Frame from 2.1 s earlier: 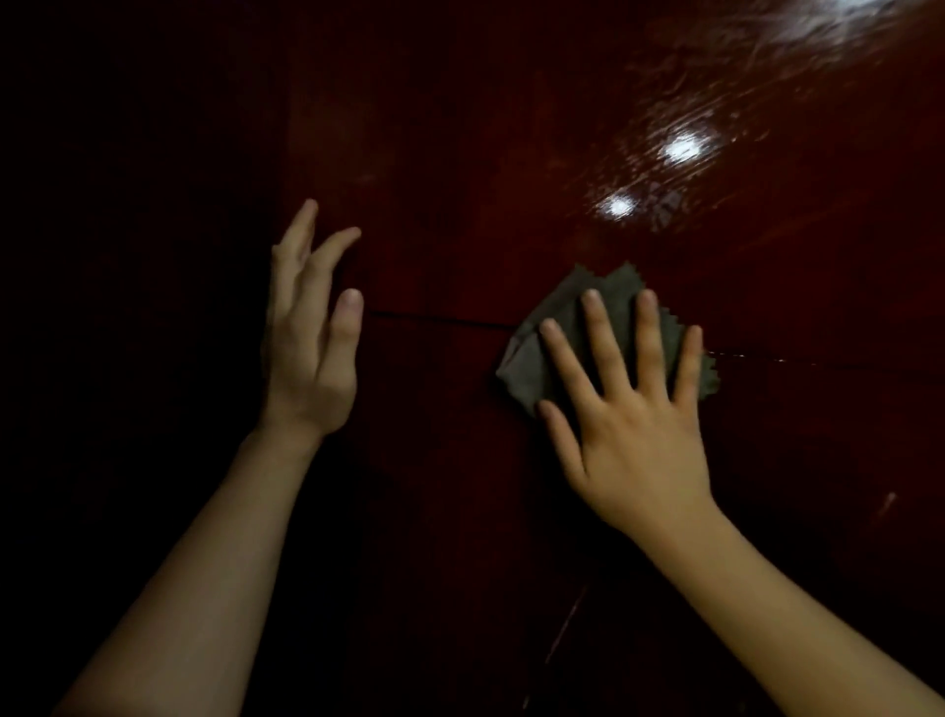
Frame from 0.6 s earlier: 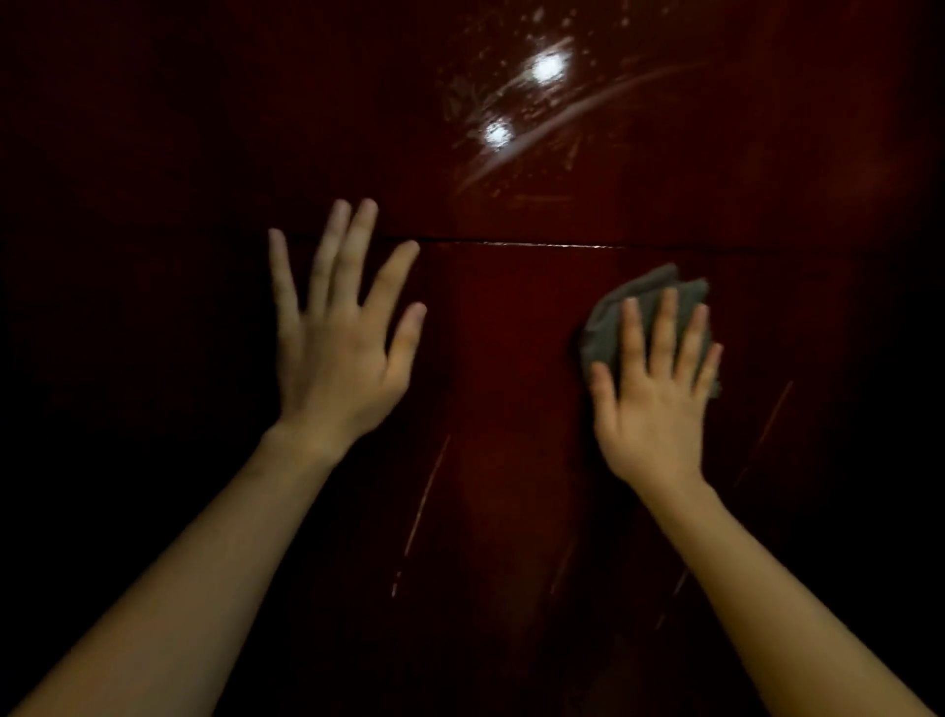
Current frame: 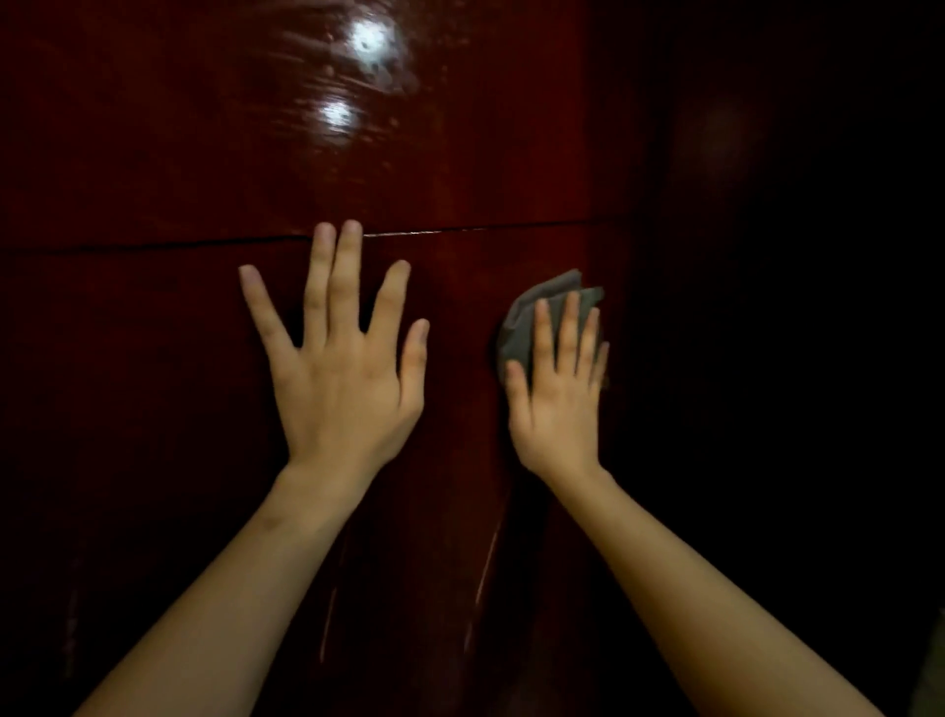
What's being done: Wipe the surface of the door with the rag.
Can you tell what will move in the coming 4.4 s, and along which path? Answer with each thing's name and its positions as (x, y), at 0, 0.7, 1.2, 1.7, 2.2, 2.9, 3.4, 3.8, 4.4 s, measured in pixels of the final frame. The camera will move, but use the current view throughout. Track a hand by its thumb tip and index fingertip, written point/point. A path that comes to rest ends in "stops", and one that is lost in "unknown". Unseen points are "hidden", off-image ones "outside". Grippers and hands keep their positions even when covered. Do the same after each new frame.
gray cleaning rag: (552, 325) (589, 264) (615, 281) (412, 448) (525, 448) (125, 529) (177, 496) outside (279, 601)
left hand: (413, 319)/(388, 263) (462, 312)/(421, 258) (472, 316)/(407, 251) (358, 373)/(316, 311) (228, 382)/(205, 336) outside outside outside outside
right hand: (517, 360)/(550, 302) (547, 282)/(583, 231) (586, 318)/(608, 262) (356, 518)/(359, 442) (488, 492)/(509, 426) (50, 629)/(42, 528) (120, 573)/(125, 480) outside (230, 657)/(257, 569)

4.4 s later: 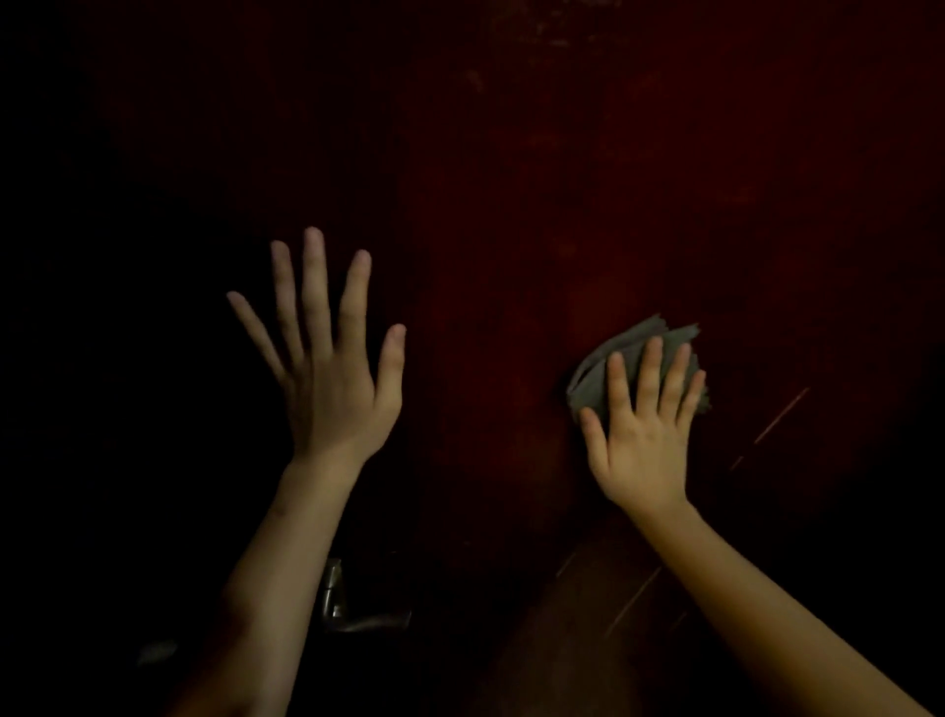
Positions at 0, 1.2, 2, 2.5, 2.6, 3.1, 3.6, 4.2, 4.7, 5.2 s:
gray cleaning rag: (639, 373) (722, 411) (746, 460) (808, 461) (857, 460) (761, 461) (525, 481) (417, 494) (551, 446) (356, 459)
left hand: (394, 315)/(354, 247) (727, 333)/(706, 275) (772, 347)/(768, 296) (786, 382)/(776, 339) (801, 386)/(781, 343) (684, 414)/(682, 373) (444, 449)/(425, 399) (347, 457)/(316, 413) (331, 463)/(318, 417) (276, 491)/(257, 447)
right hand: (587, 403)/(625, 344) (653, 449)/(672, 395) (703, 480)/(719, 435) (773, 481)/(789, 441) (819, 478)/(843, 443) (713, 487)/(738, 441) (498, 521)/(489, 477) (389, 532)/(368, 491) (513, 489)/(507, 434) (352, 515)/(300, 479)

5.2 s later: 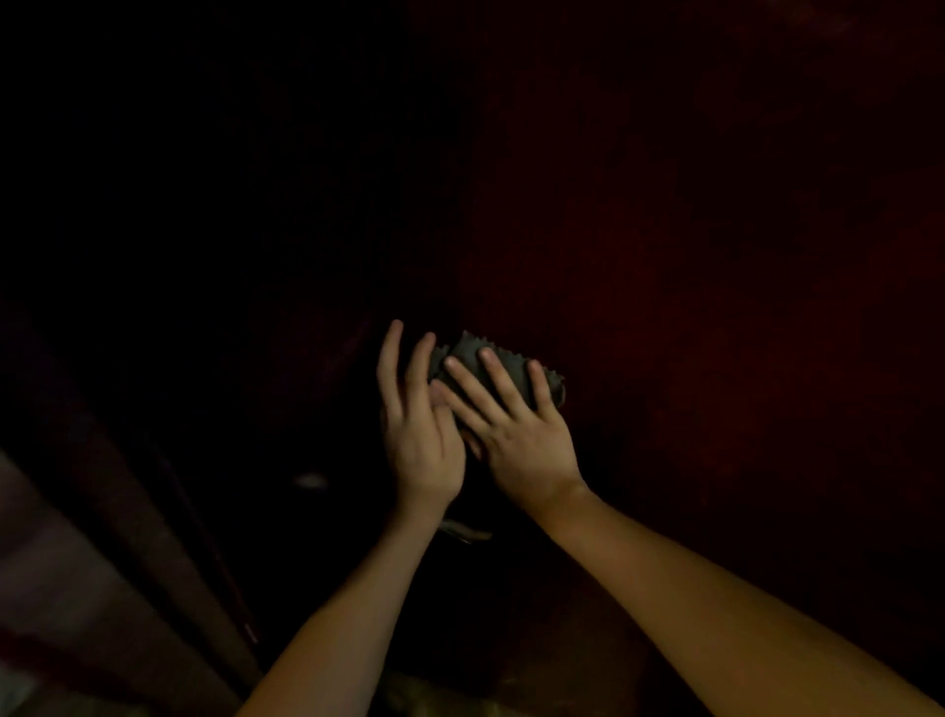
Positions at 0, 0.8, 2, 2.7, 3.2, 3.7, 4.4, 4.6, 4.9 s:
gray cleaning rag: (492, 378) (427, 456) (474, 520) (454, 511) (580, 488) (582, 508) (798, 597) (647, 557) (655, 574)
left hand: (425, 380)/(420, 333) (424, 537)/(398, 511) (380, 565)/(378, 530) (406, 573)/(396, 538) (501, 528)/(454, 511) (538, 530)/(518, 493) (610, 538)/(609, 506) (606, 542)/(609, 505) (621, 557)/(616, 516)
right hand: (470, 428)/(442, 377) (440, 491)/(394, 461) (475, 566)/(447, 535) (455, 566)/(424, 530) (555, 514)/(547, 478) (573, 535)/(555, 506) (739, 592)/(792, 570) (608, 579)/(634, 543) (633, 584)/(648, 559)

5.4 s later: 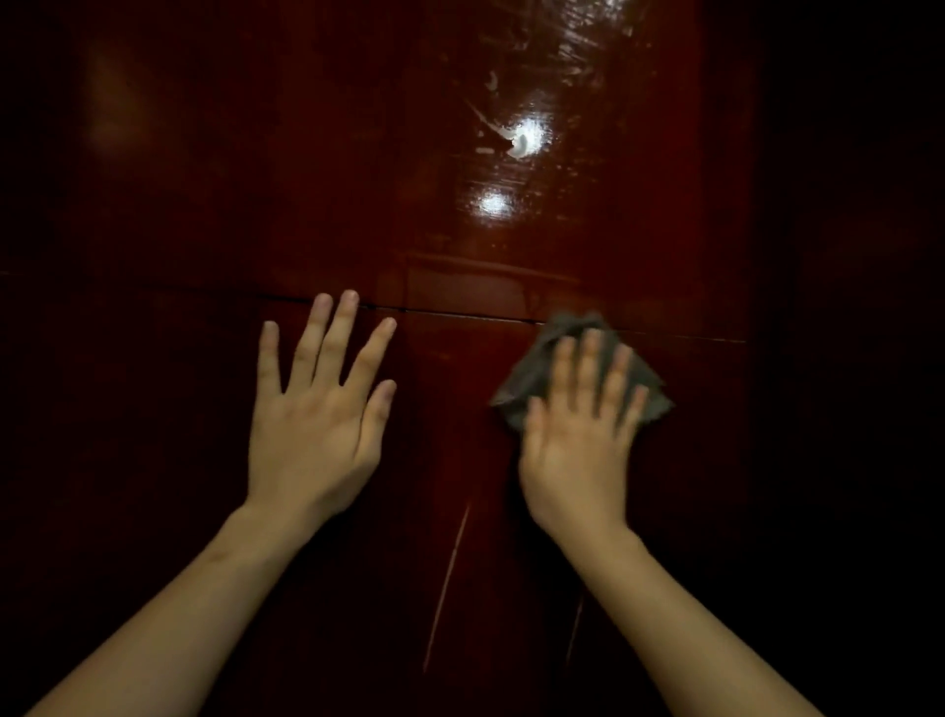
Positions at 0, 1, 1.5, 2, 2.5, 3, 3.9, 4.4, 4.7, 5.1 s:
gray cleaning rag: (582, 378) (482, 292) (715, 417) (513, 487) (668, 518) (546, 574) (478, 664) (699, 485) (564, 328) (425, 295)
left hand: (383, 381)/(375, 315) (444, 368)/(393, 301) (447, 371)/(400, 303) (435, 374)/(399, 308) (448, 379)/(406, 310) (445, 427)/(426, 353) (450, 448)/(434, 369) (456, 452)/(439, 369) (436, 443)/(392, 356) (399, 416)/(340, 332)
right hand: (535, 402)/(571, 346) (447, 333)/(446, 263) (705, 443)/(732, 392) (493, 528)/(497, 454) (634, 539)/(671, 485) (520, 614)/(525, 538) (459, 709)/(453, 635) (676, 510)/(711, 459) (530, 355)/(557, 292) (428, 340)/(406, 273)

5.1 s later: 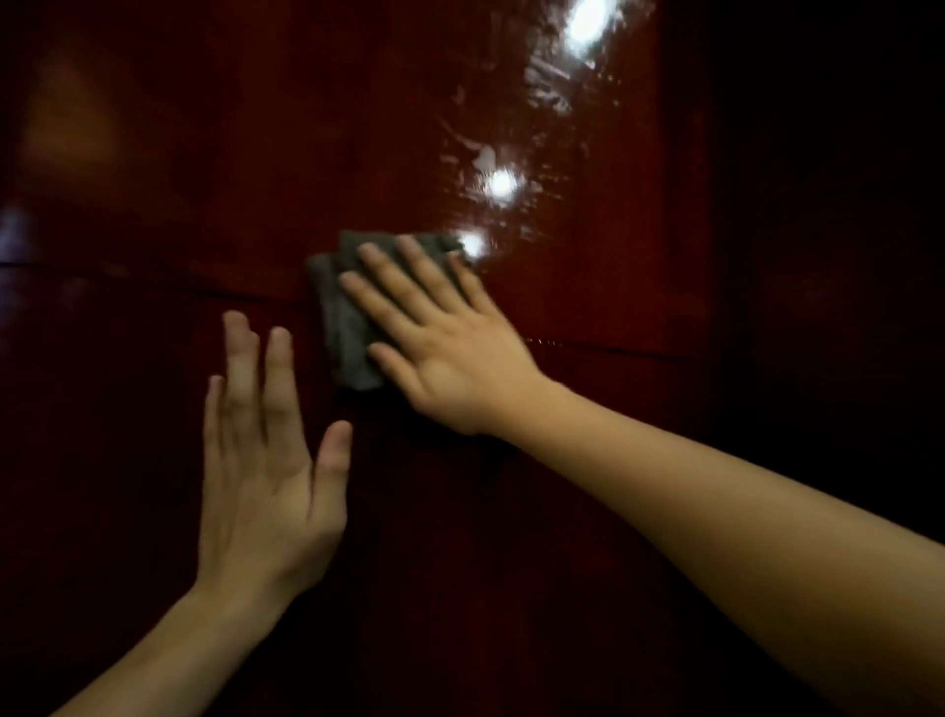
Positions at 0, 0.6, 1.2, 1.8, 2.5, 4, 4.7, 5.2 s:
gray cleaning rag: (384, 300) (409, 143) (604, 144) (234, 115) outside outside outside outside
left hand: (344, 426)/(281, 328) (380, 277)/(337, 205) (379, 274)/(336, 197) (169, 275)/(154, 201) outside outside outside outside
right hand: (384, 348)/(365, 277) (384, 172)/(370, 105) (571, 150)/(594, 105) (186, 140)/(171, 64) outside outside outside outside

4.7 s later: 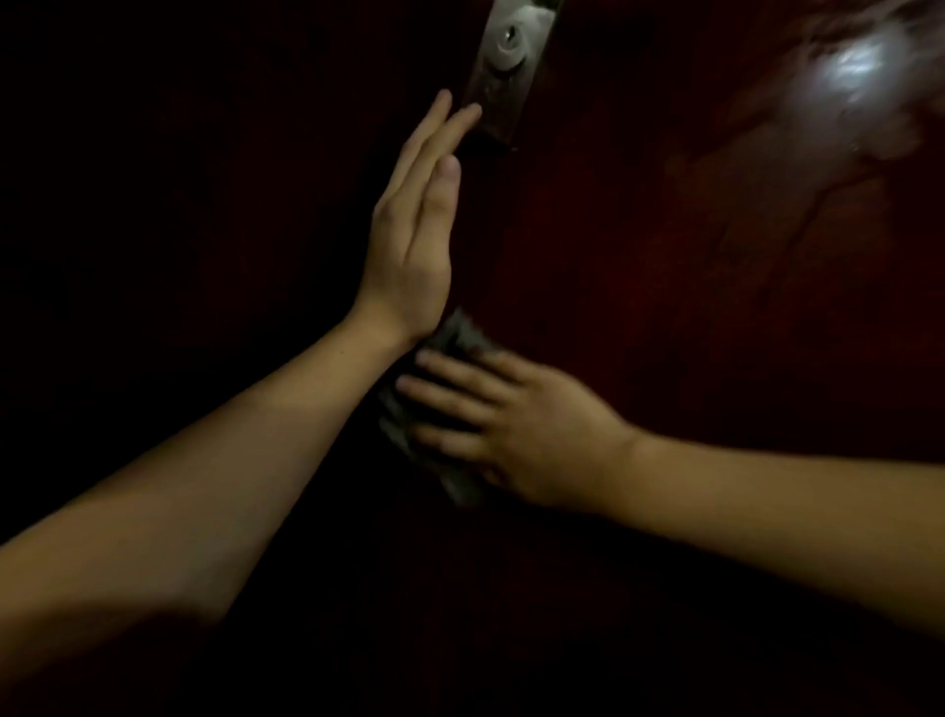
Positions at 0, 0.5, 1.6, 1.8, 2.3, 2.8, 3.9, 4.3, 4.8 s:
gray cleaning rag: (450, 407) (520, 318) (813, 422) outside outside outside outside outside outside
left hand: (439, 164)/(465, 118) (404, 291)/(430, 246) (711, 318)/(663, 229) (828, 321)/(765, 218) outside/(932, 199) outside outside outside outside
right hand: (472, 462)/(418, 419) (515, 366)/(491, 290) (811, 477)/(773, 388) outside/(921, 280) outside outside outside outside outside

